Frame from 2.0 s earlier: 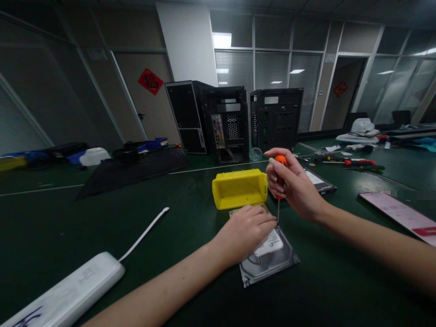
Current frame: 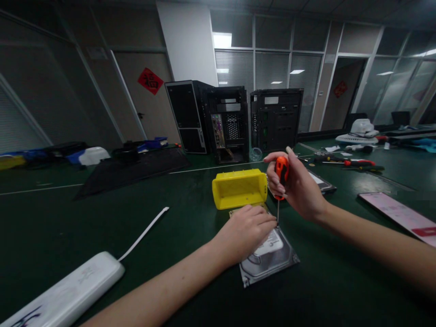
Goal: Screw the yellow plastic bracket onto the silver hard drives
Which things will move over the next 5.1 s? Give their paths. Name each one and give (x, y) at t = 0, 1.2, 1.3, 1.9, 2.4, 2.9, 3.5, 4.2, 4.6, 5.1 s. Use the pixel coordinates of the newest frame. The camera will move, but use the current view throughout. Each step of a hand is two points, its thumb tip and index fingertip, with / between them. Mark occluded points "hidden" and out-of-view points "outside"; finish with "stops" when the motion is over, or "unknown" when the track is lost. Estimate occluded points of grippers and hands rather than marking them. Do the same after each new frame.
right hand: (286, 155)/(271, 164) (287, 155)/(275, 169) (288, 153)/(275, 169) (285, 155)/(275, 171) (285, 154)/(275, 170) (280, 159)/(274, 172) (284, 156)/(278, 163) (281, 157)/(280, 163) stops

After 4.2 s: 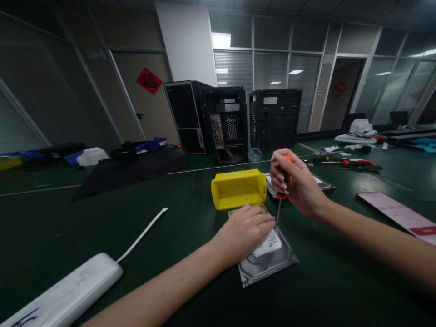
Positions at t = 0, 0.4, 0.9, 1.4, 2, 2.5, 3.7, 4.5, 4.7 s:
right hand: (280, 157)/(279, 163) (288, 153)/(281, 165) (283, 157)/(279, 167) (286, 155)/(275, 166) (278, 159)/(277, 168) (279, 158)/(274, 167) (288, 153)/(276, 163) (284, 157)/(271, 166) (275, 162)/(274, 168)

